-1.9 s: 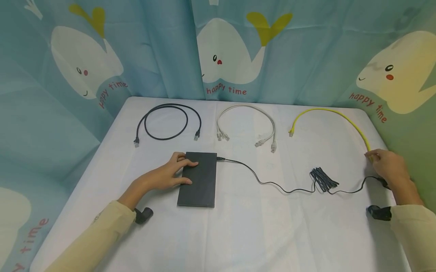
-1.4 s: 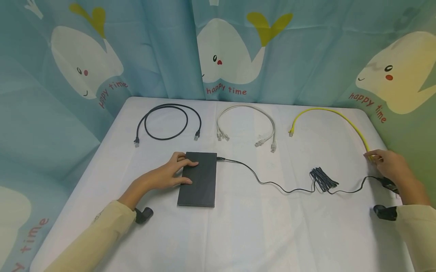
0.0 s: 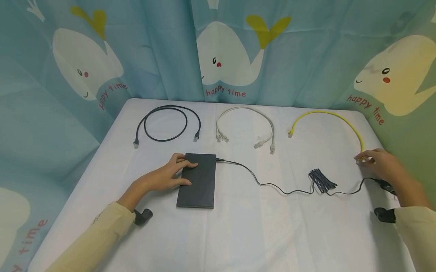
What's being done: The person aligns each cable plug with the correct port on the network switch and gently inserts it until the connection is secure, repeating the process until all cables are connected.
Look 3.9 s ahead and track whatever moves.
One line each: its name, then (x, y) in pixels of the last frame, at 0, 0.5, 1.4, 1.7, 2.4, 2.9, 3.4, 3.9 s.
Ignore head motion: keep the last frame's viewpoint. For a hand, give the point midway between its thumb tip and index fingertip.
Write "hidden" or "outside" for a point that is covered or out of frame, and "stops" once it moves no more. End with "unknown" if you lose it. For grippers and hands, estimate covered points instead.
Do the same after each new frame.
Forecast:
yellow ethernet cable: (334, 114) (334, 114) (345, 118) stops
right hand: (361, 164) (356, 162) (351, 164) stops

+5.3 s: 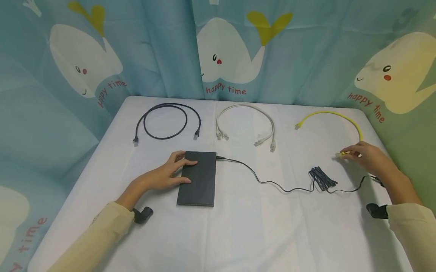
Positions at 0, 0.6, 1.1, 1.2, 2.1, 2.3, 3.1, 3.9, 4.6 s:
right hand: (344, 157) (340, 156) (337, 156) (336, 156) (330, 155) (330, 155) (326, 156) (320, 156) (313, 157)

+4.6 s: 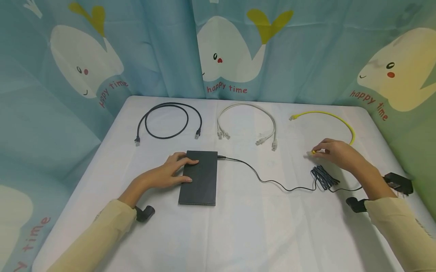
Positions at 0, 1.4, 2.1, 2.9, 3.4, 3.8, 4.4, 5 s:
yellow ethernet cable: (343, 121) (341, 127) (339, 128) (338, 130) (338, 131) (338, 132) (338, 133) (336, 135)
right hand: (315, 156) (302, 159) (297, 160) (291, 161) (287, 162) (286, 163) (283, 162) (279, 164)

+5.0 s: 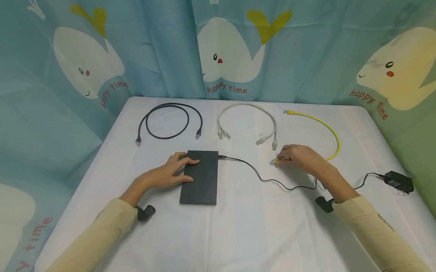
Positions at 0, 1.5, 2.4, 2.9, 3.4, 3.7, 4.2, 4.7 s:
yellow ethernet cable: (336, 134) (331, 138) (326, 140) (325, 142) (323, 144) (321, 146) (317, 148) (313, 150)
right hand: (279, 164) (271, 166) (262, 170) (260, 171) (254, 175) (252, 177) (246, 180) (241, 185)

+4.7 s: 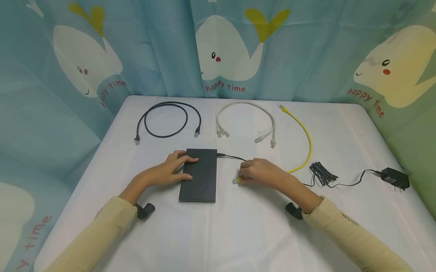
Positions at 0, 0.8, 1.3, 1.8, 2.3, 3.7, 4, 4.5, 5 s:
yellow ethernet cable: (311, 147) (305, 149) (301, 150) (297, 152) (296, 153) (298, 162) stops
right hand: (240, 183) (234, 187) (230, 189) (226, 192) (224, 193) stops

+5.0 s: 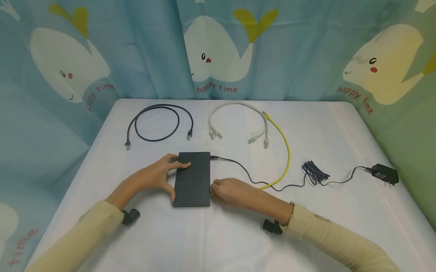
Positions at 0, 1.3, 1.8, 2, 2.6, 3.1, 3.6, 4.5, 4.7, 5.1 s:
right hand: (215, 197) (216, 193) (216, 193) (216, 195) (226, 187) (243, 168) (265, 151) (266, 141) stops

